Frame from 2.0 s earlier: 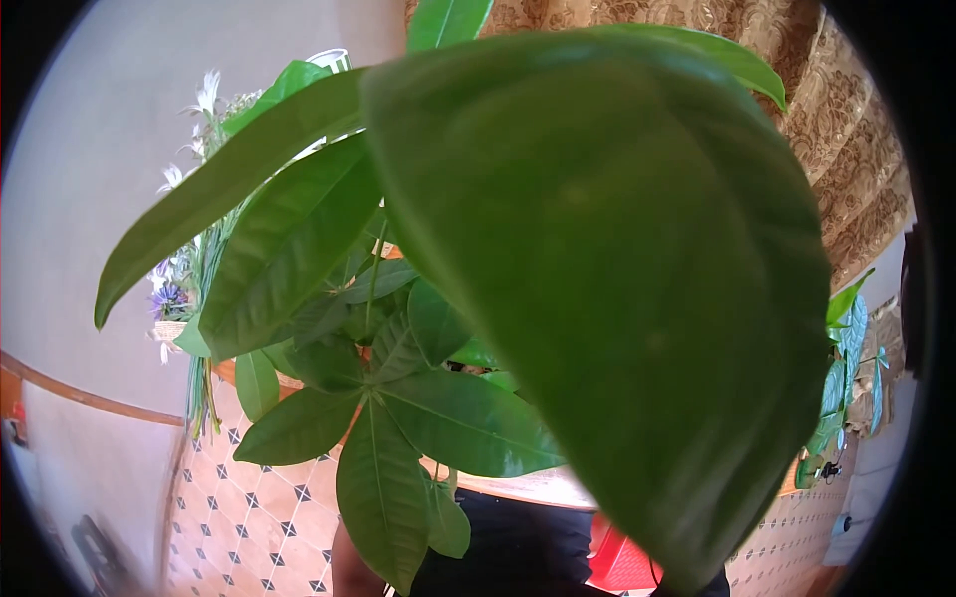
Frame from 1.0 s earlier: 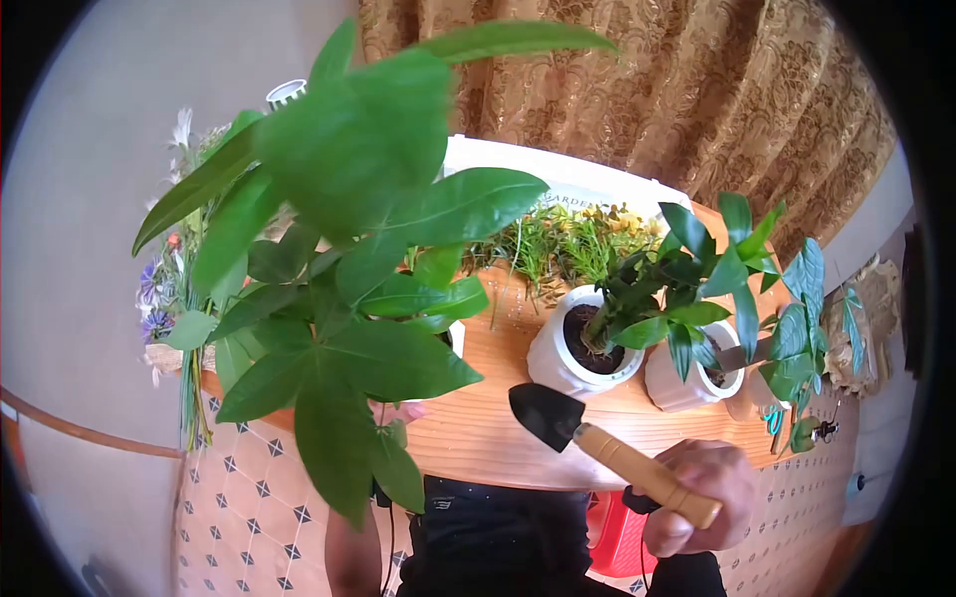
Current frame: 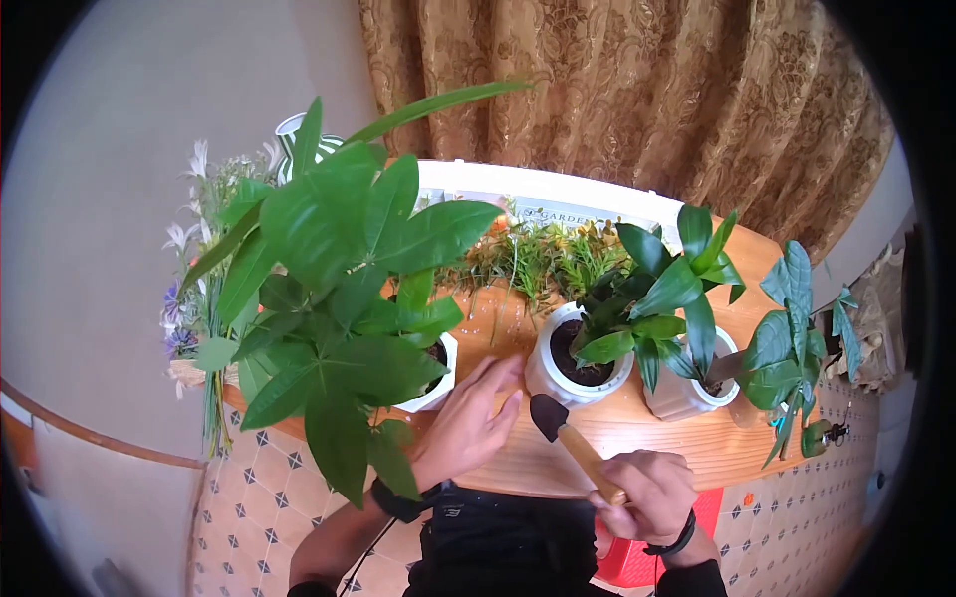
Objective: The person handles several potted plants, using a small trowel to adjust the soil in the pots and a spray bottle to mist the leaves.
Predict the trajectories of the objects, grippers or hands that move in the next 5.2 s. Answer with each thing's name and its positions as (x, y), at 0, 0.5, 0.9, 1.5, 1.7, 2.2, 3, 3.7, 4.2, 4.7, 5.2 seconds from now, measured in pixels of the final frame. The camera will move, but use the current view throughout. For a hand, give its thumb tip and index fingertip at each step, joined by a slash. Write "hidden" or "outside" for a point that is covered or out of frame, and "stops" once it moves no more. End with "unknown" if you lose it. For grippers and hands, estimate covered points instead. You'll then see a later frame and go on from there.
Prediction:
small wooden-handled trowel: (577, 445) (546, 439) (557, 438) (546, 397) (548, 392) (546, 388) (550, 385) (552, 386) (551, 387) stops
dark-leaved plant in round white pot: (602, 337) (602, 337) (616, 337) (626, 338) stops
left hand: (519, 400)/(521, 358) (514, 392)/(510, 334) (526, 386)/(528, 336) (505, 361)/(520, 312) (505, 362)/(518, 313) (513, 363)/(520, 316) (513, 363)/(518, 319) (515, 370)/(517, 329) stops
right hand: (584, 492)/(606, 466) (559, 488)/(550, 468) (570, 485)/(565, 466) (568, 454)/(552, 430) (568, 449)/(553, 423) (569, 442)/(557, 415) (576, 437)/(567, 408) (565, 438)/(566, 411) (570, 439)/(566, 409) (563, 435)/(566, 414) (558, 439)/(566, 419)

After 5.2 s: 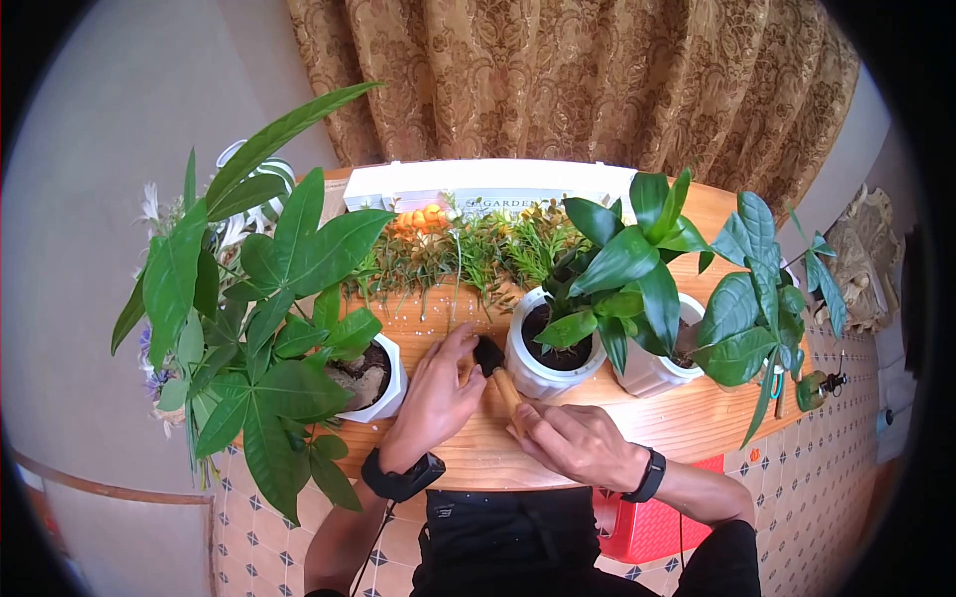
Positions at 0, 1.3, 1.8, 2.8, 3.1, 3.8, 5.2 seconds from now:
small wooden-handled trowel: (506, 388) (528, 424) (541, 421) (417, 381) (401, 368) (400, 368) (430, 377)
money tree in white faceted pot: (314, 337) (314, 337) (314, 337) (314, 337) (309, 345) (321, 348) (320, 362)
left hand: (475, 372)/(465, 323) (484, 372)/(484, 343) (470, 382)/(472, 372) (443, 446)/(435, 440) (385, 440)/(363, 427) (403, 423)/(384, 402) (407, 415)/(394, 392)
right hand: (522, 433)/(525, 412) (548, 481)/(566, 462) (562, 482)/(581, 462) (492, 434)/(462, 390) (467, 418)/(436, 373) (471, 393)/(428, 366) (443, 404)/(421, 369)

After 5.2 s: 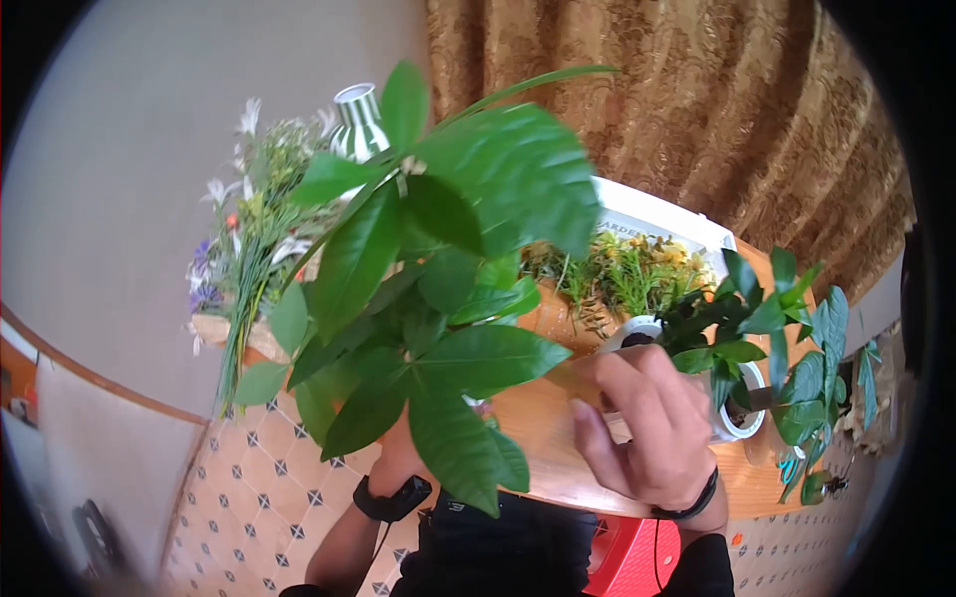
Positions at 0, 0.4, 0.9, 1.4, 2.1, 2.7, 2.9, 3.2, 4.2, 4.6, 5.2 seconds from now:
small wooden-handled trowel: (583, 373) (541, 385) (539, 392) (576, 372) (540, 351) (597, 364) (665, 409) (722, 453) (743, 471) (725, 441) (731, 413)
money tree in white faceted pot: (436, 328) (459, 342) (457, 330) (439, 343) (417, 338) (412, 328) (422, 317) (433, 313) (425, 297) stops
left hand: (484, 403)/(474, 378) (462, 414)/(448, 381) (466, 413)/(462, 387) (436, 455)/(444, 433) (422, 466)/(432, 447) (441, 409)/(453, 394) (458, 421)/(466, 396) (464, 423)/(451, 423) (647, 422)/(660, 323) (662, 429)/(667, 328) (639, 428)/(639, 318)
right hand: (578, 402)/(586, 363) (565, 406)/(566, 377) (560, 410)/(558, 378) (601, 390)/(595, 352) (562, 409)/(557, 373) (606, 426)/(632, 384) (681, 482)/(718, 458) (742, 522)/(784, 475) (710, 537)/(769, 498) (702, 498)/(759, 457) (719, 461)/(777, 424)

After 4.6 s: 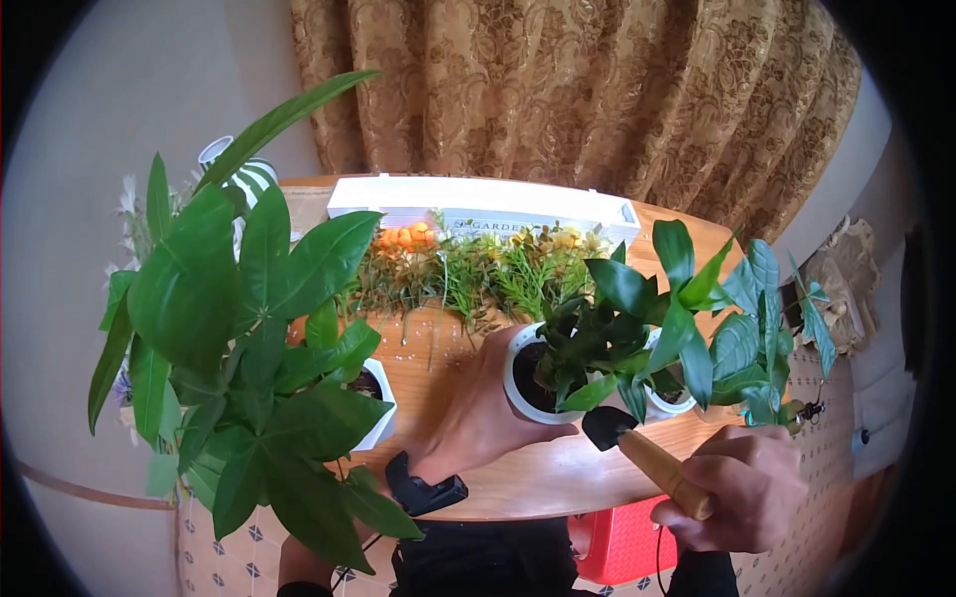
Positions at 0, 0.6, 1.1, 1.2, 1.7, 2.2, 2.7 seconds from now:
small wooden-handled trowel: (642, 452) (640, 425) (624, 414) (623, 412) (642, 414) (628, 436) (645, 454)
left hand: (581, 435)/(560, 328) (556, 437)/(530, 323) (551, 434)/(518, 322) (550, 435)/(523, 326) (545, 438)/(531, 345) (546, 438)/(525, 345) (542, 440)/(515, 335)
right hand: (630, 515)/(689, 463) (636, 479)/(701, 427) (626, 447)/(667, 411) (627, 442)/(667, 407) (648, 449)/(692, 407) (649, 476)/(680, 456) (687, 477)/(720, 457)

